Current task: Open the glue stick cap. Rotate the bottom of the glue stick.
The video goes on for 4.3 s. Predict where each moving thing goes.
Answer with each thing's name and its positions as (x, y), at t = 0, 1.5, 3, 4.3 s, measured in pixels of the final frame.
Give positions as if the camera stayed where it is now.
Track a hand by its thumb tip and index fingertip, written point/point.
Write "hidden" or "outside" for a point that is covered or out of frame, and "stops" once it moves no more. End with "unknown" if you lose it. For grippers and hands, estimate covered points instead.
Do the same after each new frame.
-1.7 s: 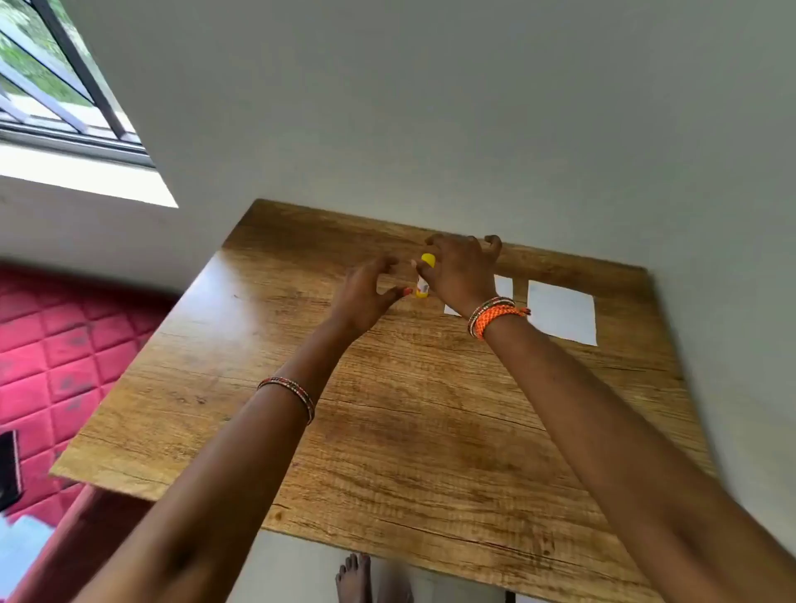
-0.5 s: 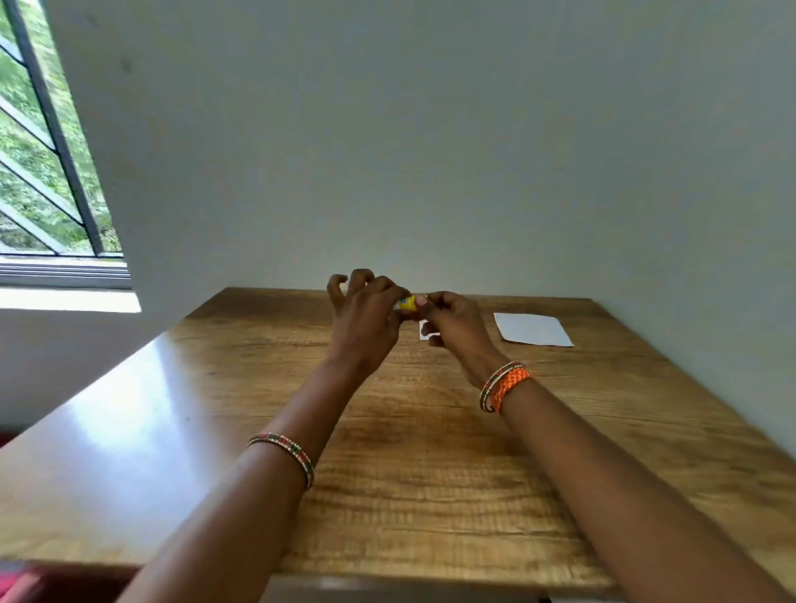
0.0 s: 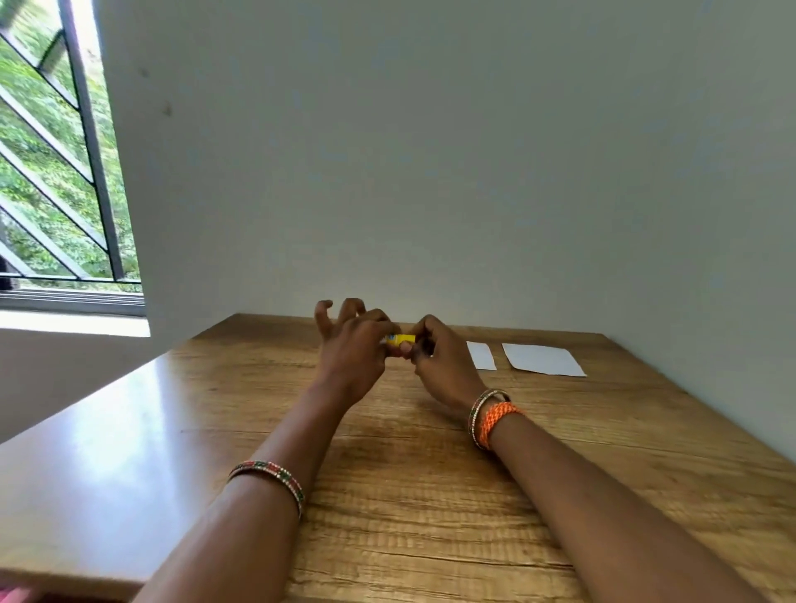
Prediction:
white glue stick with yellow base: (387, 339) (355, 350) (375, 325) (391, 304)
yellow glue stick cap: (405, 339) (364, 377) (390, 373) (390, 373)
left hand: (395, 335)/(398, 325) (369, 334)/(356, 339) (382, 310)/(379, 320) (391, 301)/(405, 303)
right hand: (407, 346)/(408, 342) (375, 376)/(365, 338) (372, 345)/(389, 325) (388, 330)/(388, 331)

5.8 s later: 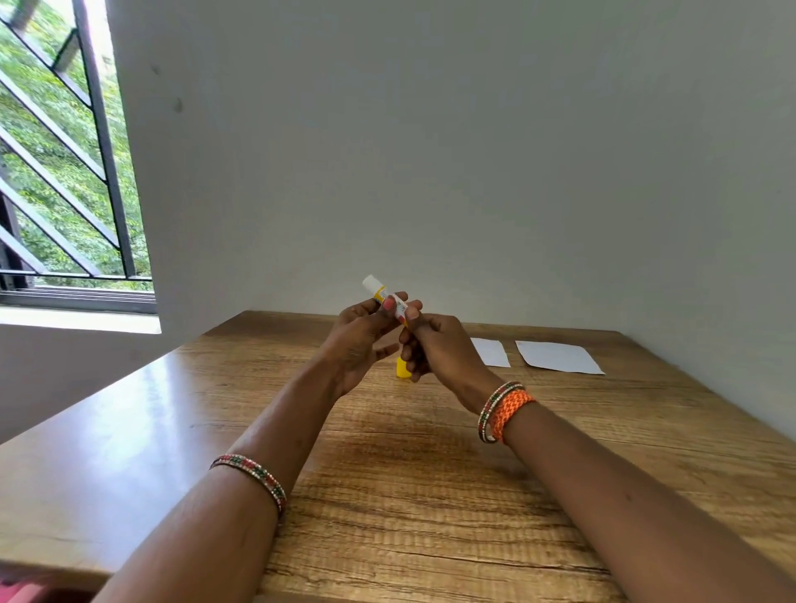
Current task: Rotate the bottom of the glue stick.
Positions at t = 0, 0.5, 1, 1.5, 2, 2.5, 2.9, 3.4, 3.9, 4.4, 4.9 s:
white glue stick with yellow base: (388, 300) (394, 305) (396, 302) (398, 302) (397, 301) (397, 298) (391, 291) (393, 290) (391, 286) (388, 282) (400, 283)
right hand: (405, 307)/(399, 341) (403, 318)/(399, 345) (389, 326)/(406, 343) (396, 327)/(410, 328) (394, 325)/(400, 339) (408, 313)/(396, 345) (394, 322)/(411, 316) (402, 309)/(397, 318) (419, 292)/(396, 332) (403, 302)/(399, 313) (413, 286)/(399, 300)

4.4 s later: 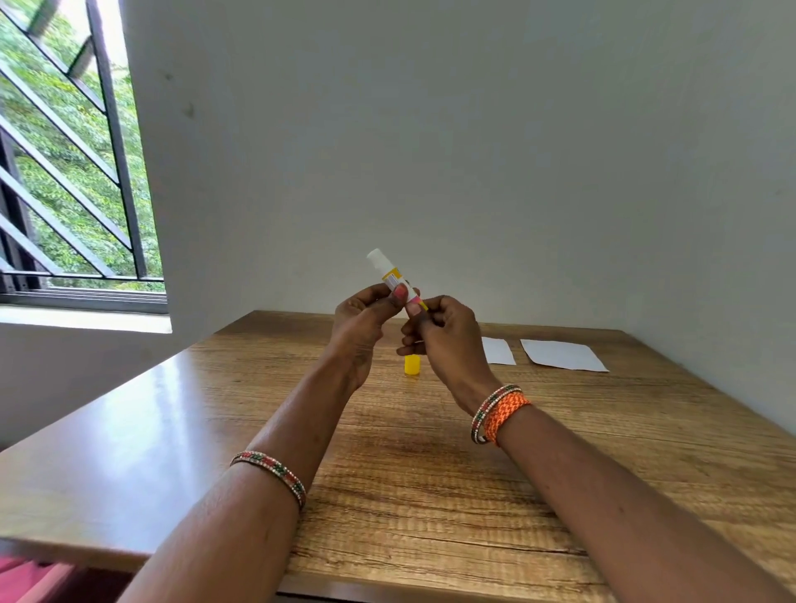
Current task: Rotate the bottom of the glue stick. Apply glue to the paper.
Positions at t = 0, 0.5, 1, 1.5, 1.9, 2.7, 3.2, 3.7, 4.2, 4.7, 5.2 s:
white glue stick with yellow base: (398, 281) (409, 282) (560, 295) (569, 304) (533, 317) (457, 349) (440, 356) (429, 357) (437, 356) (457, 357) (476, 358)
white paper square: (496, 352) (496, 352) (496, 352) (505, 358) (481, 420) (458, 422) stops
left hand: (408, 285)/(413, 284) (421, 296)/(428, 291) (477, 345)/(468, 332) (499, 368)/(485, 359) (479, 426)/(467, 414) (424, 412)/(423, 396) stops
right hand: (413, 300)/(408, 310) (422, 285)/(409, 298) (565, 280)/(564, 295) (566, 288)/(565, 300) (526, 302)/(528, 313) (439, 352)/(446, 357) (423, 366)/(431, 361) (417, 368)/(422, 361) (423, 366)/(432, 360) (441, 370)/(451, 361) (458, 370)/(467, 357)

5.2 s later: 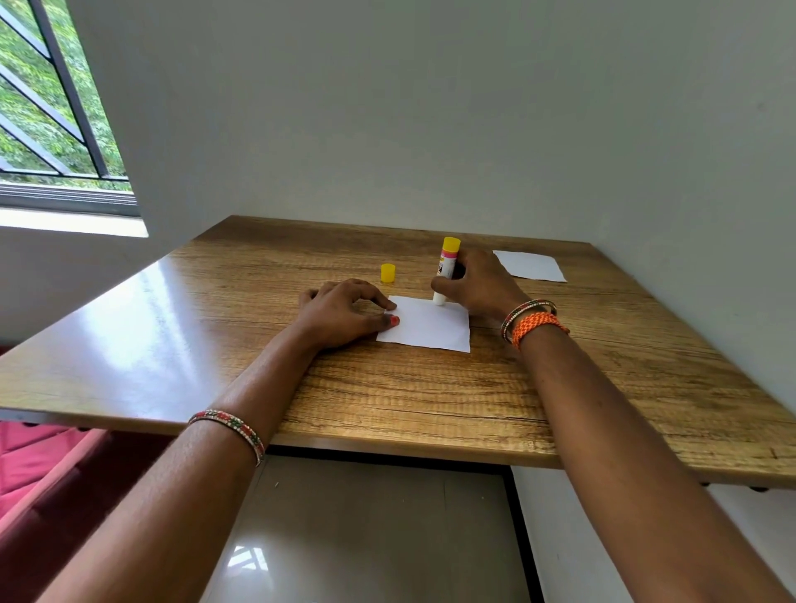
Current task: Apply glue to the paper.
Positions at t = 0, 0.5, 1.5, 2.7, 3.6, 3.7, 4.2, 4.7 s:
white glue stick with yellow base: (445, 269) (466, 270) (458, 258) (423, 264) (447, 268) (450, 269) (463, 273) (476, 271)
left hand: (397, 313)/(393, 305) (397, 312)/(394, 304) (386, 304)/(403, 303) (392, 317)/(411, 295) (392, 316)/(411, 297) (391, 315)/(410, 296) (389, 314)/(409, 296) (391, 317)/(408, 302)
right hand: (428, 280)/(438, 268) (447, 281)/(457, 268) (444, 269)/(451, 263) (412, 274)/(417, 268) (431, 279)/(442, 272) (433, 280)/(445, 272) (442, 283)/(457, 273) (456, 280)/(469, 276)

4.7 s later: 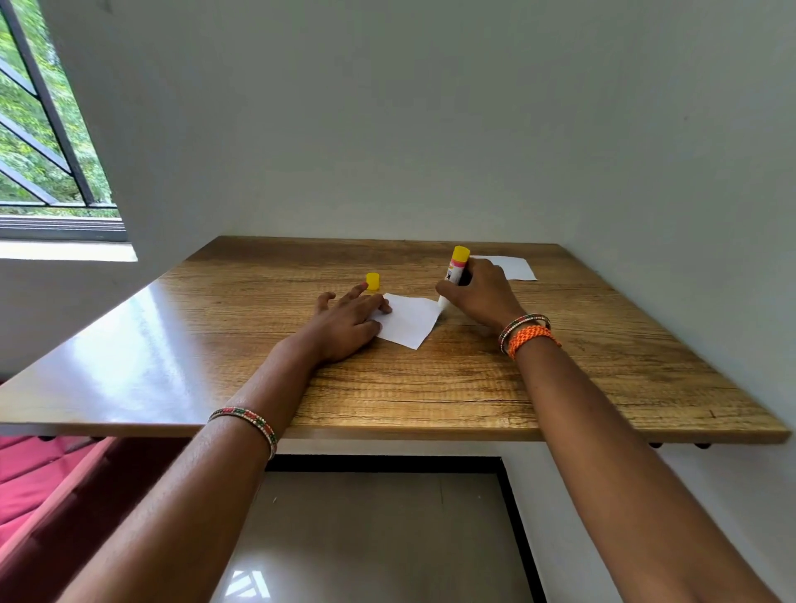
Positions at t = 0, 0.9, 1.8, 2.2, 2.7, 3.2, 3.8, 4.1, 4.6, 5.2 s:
white glue stick with yellow base: (453, 275) (439, 277) (432, 283) (432, 289) (437, 299) (446, 311) (463, 294) (463, 294) (450, 287) (442, 294)
white paper square: (404, 320) (400, 330) (397, 338) (397, 338) (397, 338) (397, 338) (397, 338) (390, 343) (400, 343) (398, 344)
left hand: (378, 321)/(392, 307) (390, 331)/(399, 310) (395, 331)/(401, 311) (394, 331)/(399, 311) (395, 332)/(400, 312) (394, 332)/(399, 314) (364, 317)/(384, 295) (373, 328)/(402, 322) (397, 338)/(396, 321) (399, 339)/(414, 323)
right hand: (434, 284)/(447, 280) (425, 288)/(434, 278) (416, 291)/(425, 285) (414, 297)/(425, 291) (417, 307)/(429, 305) (424, 314)/(433, 311) (445, 296)/(450, 299) (444, 295)/(451, 297) (431, 294)/(443, 288) (423, 303)/(434, 298)

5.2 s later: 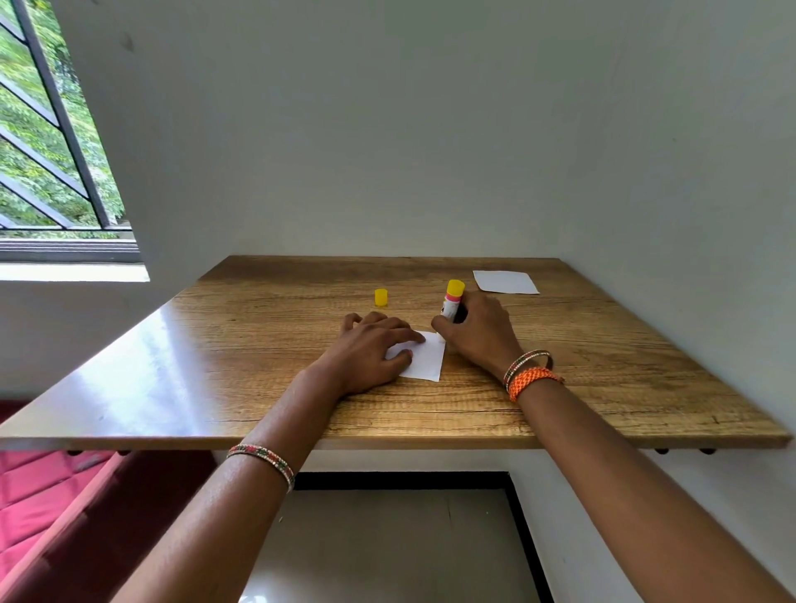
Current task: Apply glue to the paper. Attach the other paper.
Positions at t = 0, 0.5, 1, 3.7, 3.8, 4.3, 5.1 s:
white glue stick with yellow base: (450, 308) (445, 322) (460, 314) (423, 286) stops
white paper square: (505, 282) (505, 282) (505, 282) (517, 268) (524, 268) (441, 285) (416, 317)
left hand: (410, 351)/(423, 337) (409, 351)/(420, 335) (408, 351)/(420, 335) (360, 284)/(360, 285) (354, 288)/(345, 275) (412, 304)/(375, 276) (357, 346)/(360, 321)
right hand: (432, 317)/(443, 312) (423, 331)/(436, 333) (438, 321)/(443, 320) (506, 273)/(519, 276) (517, 276)/(538, 276) (433, 294)/(448, 285) (422, 319)/(433, 297)

